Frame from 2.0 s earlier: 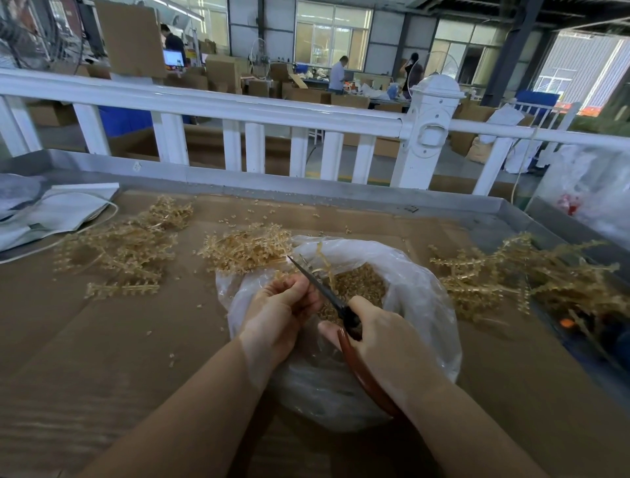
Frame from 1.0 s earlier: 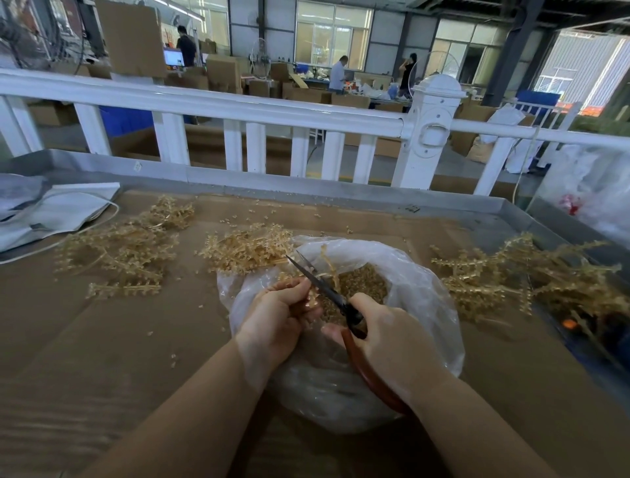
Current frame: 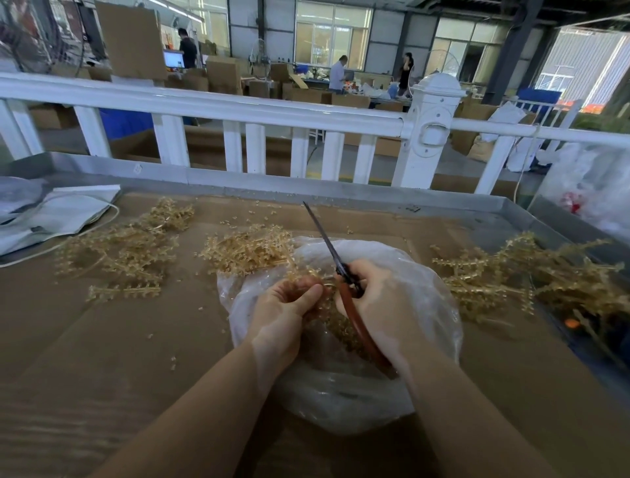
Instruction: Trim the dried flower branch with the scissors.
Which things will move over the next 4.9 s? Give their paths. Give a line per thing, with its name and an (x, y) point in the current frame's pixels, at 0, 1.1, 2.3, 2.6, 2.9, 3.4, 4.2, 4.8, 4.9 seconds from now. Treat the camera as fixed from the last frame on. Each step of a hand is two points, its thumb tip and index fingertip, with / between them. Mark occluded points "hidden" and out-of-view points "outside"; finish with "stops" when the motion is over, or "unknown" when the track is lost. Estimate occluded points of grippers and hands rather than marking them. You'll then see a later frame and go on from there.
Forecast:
red-handled scissors: (348, 278) (357, 276) (355, 291) (350, 308) (351, 314) (351, 313) (350, 312) (367, 298) (369, 290)
left hand: (322, 289)/(320, 285) (323, 295)/(322, 288) (325, 289)/(327, 285) (313, 283)/(311, 280) (310, 282)/(307, 280) (310, 282)/(308, 276) (319, 286)/(314, 285) (313, 302)/(317, 278) (316, 295)/(319, 275)
right hand: (334, 284)/(332, 277) (342, 283)/(344, 267) (330, 299)/(337, 286) (323, 317)/(337, 309) (320, 327)/(341, 320) (321, 325)/(345, 322) (321, 313)/(347, 322) (338, 300)/(355, 311) (346, 300)/(354, 302)

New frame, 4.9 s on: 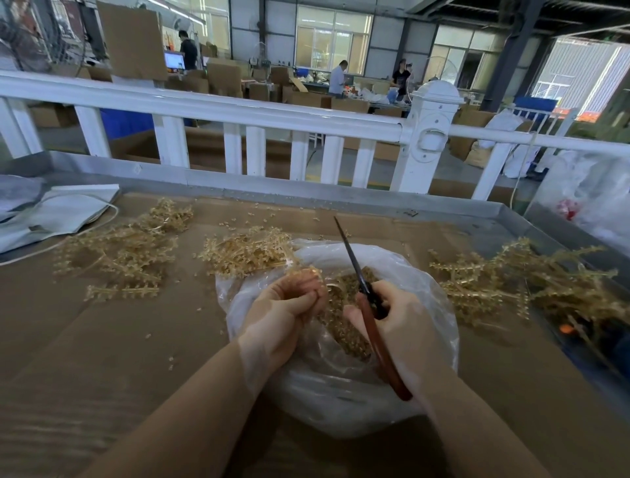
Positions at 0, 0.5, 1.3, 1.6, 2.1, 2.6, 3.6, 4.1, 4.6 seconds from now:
red-handled scissors: (368, 293) (381, 273) (355, 300) (353, 302) (353, 302) (353, 304) (358, 306) (353, 318) (345, 322)
golden dried flower branch: (315, 277) (338, 276) (320, 286) (319, 290) (320, 292) (320, 290) (308, 268) (305, 278) (301, 269)
left hand: (316, 298)/(318, 277) (327, 297)/(332, 281) (310, 289)/(302, 281) (305, 294)/(302, 272) (308, 297)/(313, 282) (310, 296)/(308, 268) (306, 298)/(295, 248) (307, 295)/(295, 260) (292, 282)/(283, 255)
right hand: (345, 302)/(353, 305) (362, 286)/(362, 276) (333, 314)/(351, 288) (334, 316)/(352, 287) (333, 315)/(351, 287) (332, 316)/(349, 288) (331, 315)/(343, 303) (325, 332)/(339, 320) (317, 335)/(330, 323)

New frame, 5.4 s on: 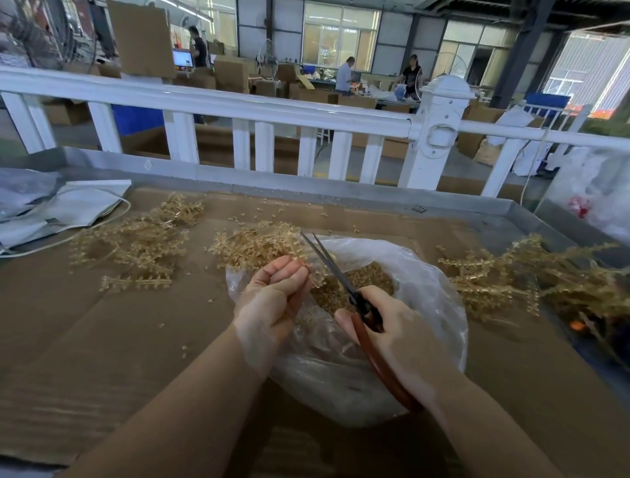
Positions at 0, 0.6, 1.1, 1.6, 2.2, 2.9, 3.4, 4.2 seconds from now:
red-handled scissors: (360, 305) (353, 311) (355, 311) (353, 310) (352, 310) (360, 317) (364, 262) (347, 267)
golden dried flower branch: (314, 268) (315, 271) (315, 269) (315, 270) (316, 269) (322, 277) (333, 267) (329, 286)
left hand: (306, 274)/(294, 259) (304, 272)/(301, 256) (309, 274)/(298, 260) (306, 277)/(297, 261) (309, 275)/(301, 262) (312, 282)/(300, 269) (334, 304)/(341, 261) (330, 273)/(335, 271)
right hand: (335, 309)/(349, 317) (327, 323)/(346, 315) (328, 314)/(353, 325) (326, 319)/(345, 315) (322, 318)/(344, 315) (327, 318)/(350, 324) (346, 268)/(350, 249) (333, 275)/(334, 262)

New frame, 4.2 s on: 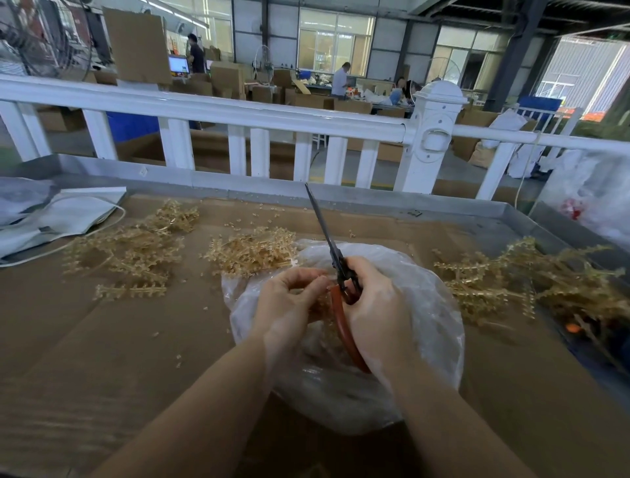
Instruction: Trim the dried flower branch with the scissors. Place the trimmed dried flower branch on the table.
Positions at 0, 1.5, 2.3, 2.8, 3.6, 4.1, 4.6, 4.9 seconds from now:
red-handled scissors: (343, 273) (340, 307) (337, 311) (340, 314) (361, 289) (368, 286) (351, 278) (332, 297)
golden dried flower branch: (325, 292) (308, 284) (308, 286) (311, 287) (331, 288) (326, 287) (337, 289) (340, 285)
left hand: (326, 279)/(331, 277) (295, 260)/(300, 258) (300, 258)/(306, 256) (305, 263)/(307, 264) (308, 269)/(312, 267) (298, 264)/(303, 263) (330, 273)/(338, 263) (318, 276)/(325, 273)
right hand: (329, 281)/(329, 268) (313, 315)/(328, 312) (310, 315)/(328, 319) (321, 309)/(336, 318) (344, 297)/(347, 292) (348, 295)/(355, 285) (336, 282)/(342, 274) (324, 309)/(324, 269)

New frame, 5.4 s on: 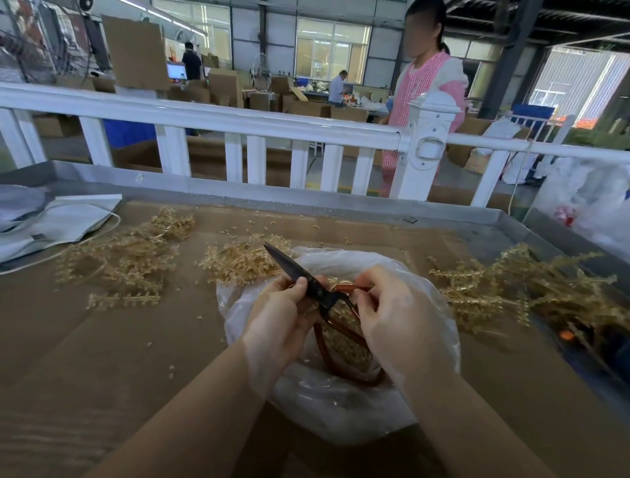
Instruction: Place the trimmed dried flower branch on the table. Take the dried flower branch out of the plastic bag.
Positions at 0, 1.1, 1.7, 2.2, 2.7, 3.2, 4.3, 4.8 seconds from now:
red-handled scissors: (327, 300) (319, 305) (320, 308) (328, 298) (348, 292) stops
golden dried flower branch: (340, 286) (408, 252) (424, 272) stops
golden dried flower branch: hidden hidden hidden hidden hidden hidden (246, 256) (253, 245)
left hand: (307, 279)/(317, 273) (300, 288)/(307, 284) (302, 289)/(310, 287) (313, 283)/(324, 280) (259, 240)/(265, 241) (274, 236)/(268, 237) (238, 253)/(234, 255) (251, 254)/(243, 252)
right hand: (357, 282)/(351, 285) (420, 260)/(420, 254) (416, 267)/(427, 262) (327, 318)/(328, 279) (341, 309)/(348, 280) (340, 310)/(349, 280) stops

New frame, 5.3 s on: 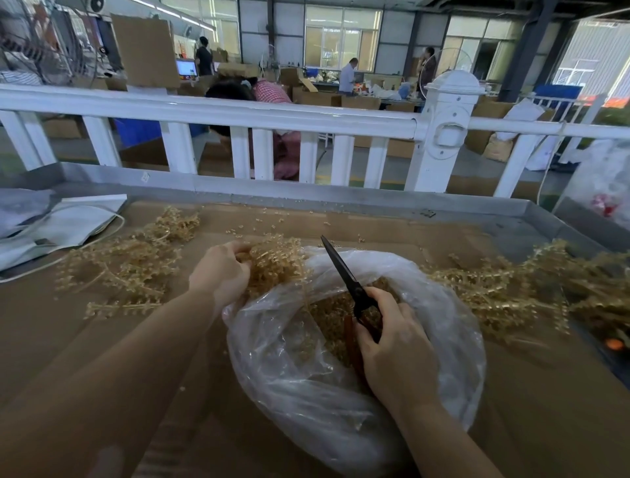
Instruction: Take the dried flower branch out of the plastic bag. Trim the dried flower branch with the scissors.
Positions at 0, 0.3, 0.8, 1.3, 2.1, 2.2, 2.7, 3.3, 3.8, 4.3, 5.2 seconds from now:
red-handled scissors: (361, 299) (360, 299) (361, 300) (362, 296) (373, 268) (372, 265) (379, 266) (373, 265) (371, 271) (372, 298) (382, 271)
golden dried flower branch: (261, 252) (266, 254) (314, 223) (327, 279) (325, 261) (333, 262) (341, 280) (334, 302) (328, 300) (294, 259) (328, 283)
left hand: (248, 256)/(252, 243) (263, 260)/(261, 259) (290, 244)/(289, 235) (321, 283)/(306, 254) (327, 278)/(316, 271) (334, 284)/(321, 277) (344, 290)/(327, 279) (367, 328)/(358, 315) (358, 305)/(346, 306) (314, 264)/(307, 260) (347, 295)/(343, 284)
right hand: (354, 321)/(363, 286) (354, 320)/(363, 285) (355, 320)/(364, 285) (356, 319)/(368, 285) (354, 273)/(364, 257) (350, 281)/(366, 256) (364, 284)/(368, 250) (354, 285)/(361, 250) (354, 282)/(363, 254) (339, 306)/(361, 282) (352, 291)/(369, 259)

